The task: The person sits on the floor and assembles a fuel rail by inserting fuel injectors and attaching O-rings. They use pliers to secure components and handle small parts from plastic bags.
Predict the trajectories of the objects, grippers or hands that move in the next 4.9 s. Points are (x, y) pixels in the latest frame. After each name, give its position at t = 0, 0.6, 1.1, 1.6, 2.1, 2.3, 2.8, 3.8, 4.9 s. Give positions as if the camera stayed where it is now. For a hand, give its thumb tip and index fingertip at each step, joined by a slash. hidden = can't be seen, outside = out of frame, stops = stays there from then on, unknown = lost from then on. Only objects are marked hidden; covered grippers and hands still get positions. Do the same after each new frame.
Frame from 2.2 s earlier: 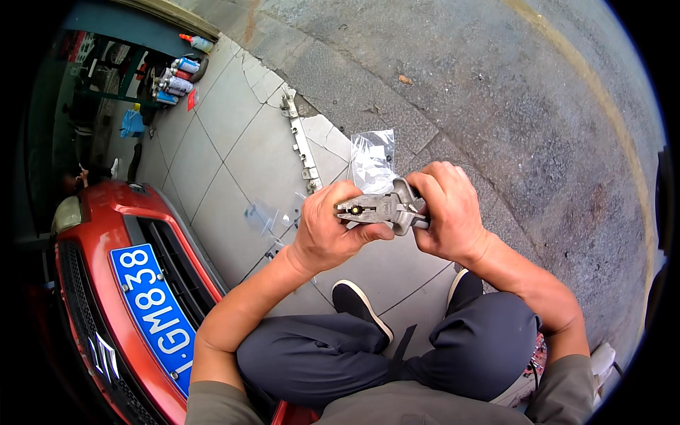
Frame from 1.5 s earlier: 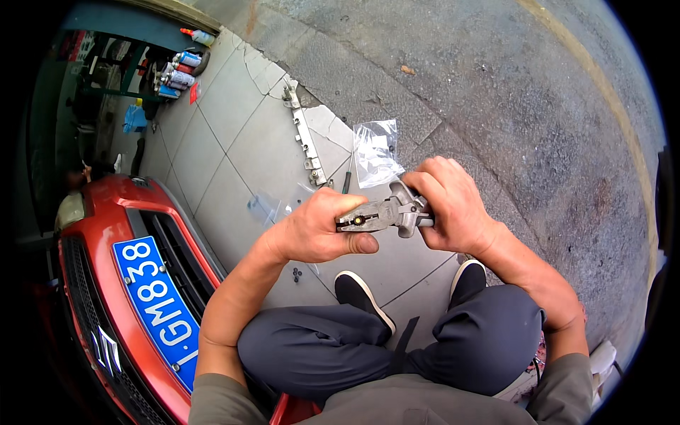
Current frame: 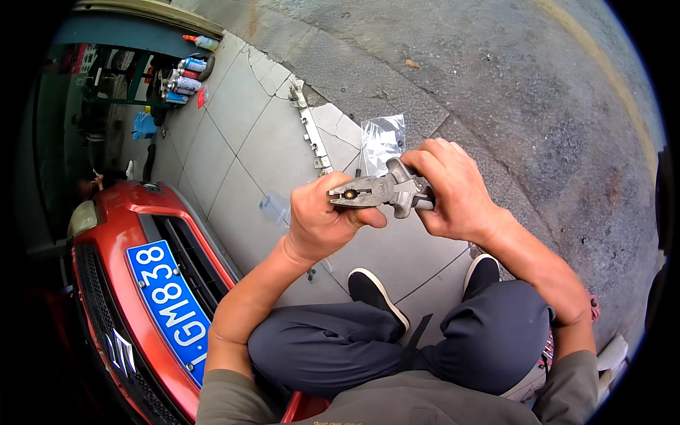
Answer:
grey combination pliers: (394, 190) (406, 192) (409, 196) (406, 200) (412, 188) (411, 189) (409, 187) (414, 181) (406, 173)
olive fuel injector: (350, 194) (358, 197) (357, 206) (357, 215) (359, 200) (358, 201) (356, 198) (350, 191) (338, 180)
left hand: (389, 225)/(356, 203) (377, 217)/(358, 180) (370, 235)/(361, 205) (378, 242)/(364, 202) (365, 206)/(362, 182) (354, 202)/(367, 195) (341, 204)/(358, 188) (364, 210)/(347, 178) (324, 155)/(356, 156)
right hand: (427, 197)/(406, 165) (436, 199)/(415, 165) (437, 203)/(415, 172) (438, 203)/(414, 173) (441, 192)/(422, 162) (440, 195)/(420, 164) (438, 194)/(417, 160) (434, 197)/(418, 149) (428, 214)/(414, 186)

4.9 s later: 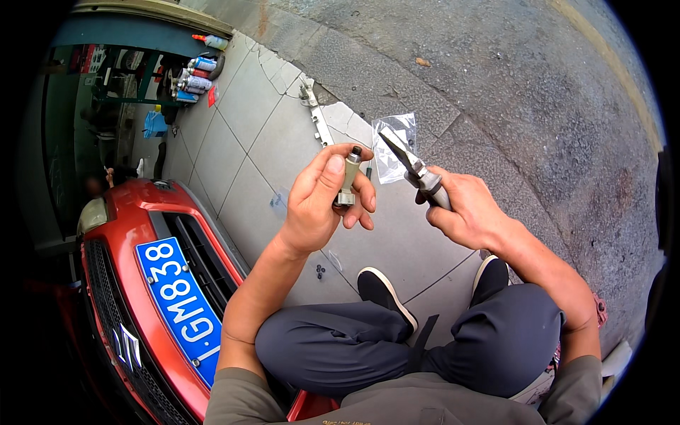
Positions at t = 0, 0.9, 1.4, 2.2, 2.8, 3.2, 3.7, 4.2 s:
grey combination pliers: (416, 172) (414, 176) (413, 176) (419, 237) stops
olive fuel injector: (348, 178) (351, 186) (346, 185) (291, 209) (311, 173) (349, 152) (343, 164) (344, 164)
thin green-handled pick tool: (369, 171) (369, 171) (369, 171) (364, 184) (365, 118) (380, 145) (363, 160) (363, 164)
left hand: (334, 153)/(367, 155) (338, 161)/(375, 169) (331, 160)/(372, 165) (278, 195)/(307, 185) (296, 155)/(331, 144) (336, 138)/(375, 124) (331, 154)/(365, 130) (332, 156)/(369, 134)
right hand: (438, 214)/(425, 185) (421, 209)/(417, 188) (432, 206)/(429, 189) (368, 170)/(379, 150) (394, 133)/(376, 137) (409, 168)/(382, 142) (393, 177)/(371, 147) (392, 178)/(369, 151)

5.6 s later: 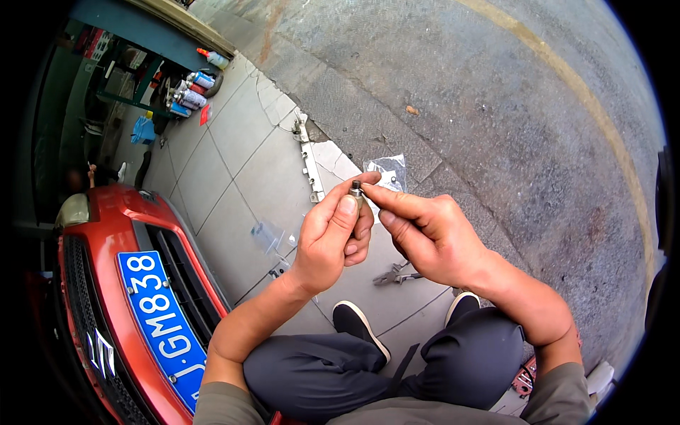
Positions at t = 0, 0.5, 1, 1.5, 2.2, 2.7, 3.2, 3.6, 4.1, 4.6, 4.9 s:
olive fuel injector: (354, 202) (354, 198) (354, 192) (353, 190) (351, 189) (346, 204) (355, 204) (355, 188) (358, 185) (359, 179) (357, 186)
thin green-handled pick tool: (382, 210) (374, 206) (373, 201) (372, 200) (370, 198) (375, 205) (384, 214) (376, 200) (378, 196) (376, 192) (378, 204)
left hand: (351, 196)/(375, 177) (352, 195)/(372, 173) (351, 188)/(373, 168) (349, 185)/(372, 164) (347, 186)/(368, 162) (330, 185)/(369, 164) (348, 201)/(373, 178) (350, 183)/(373, 165) (355, 181)/(380, 164) (358, 176)/(384, 184) (362, 184)/(375, 203)
right hand: (388, 219)/(370, 191) (385, 217)/(364, 187) (381, 209)/(360, 178) (377, 208)/(358, 173) (378, 203)/(359, 171) (384, 215)/(357, 185) (392, 225)/(372, 197) (381, 210)/(361, 176) (382, 204)/(365, 170) (383, 200)/(368, 166) (384, 211)/(366, 176)

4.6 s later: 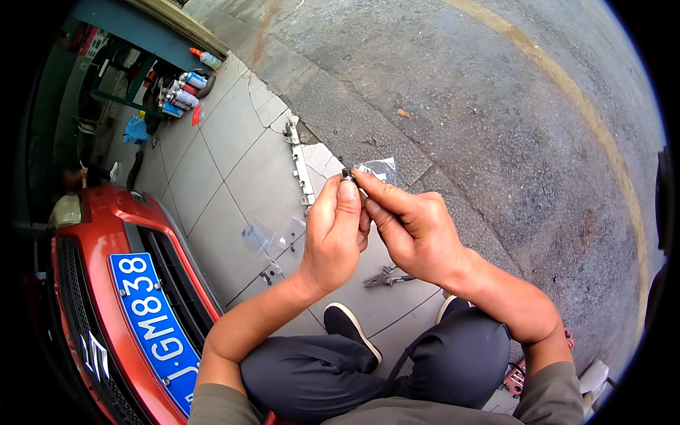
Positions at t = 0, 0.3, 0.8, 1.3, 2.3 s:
left hand: (347, 180)/(372, 188) (351, 188)/(363, 207) (354, 185)/(372, 203) (355, 182)/(374, 203) (345, 177)/(360, 184)
right hand: (371, 204)/(356, 171) (373, 215)/(354, 180) (375, 214)/(360, 178) (377, 210)/(362, 171) (373, 199)/(379, 226)

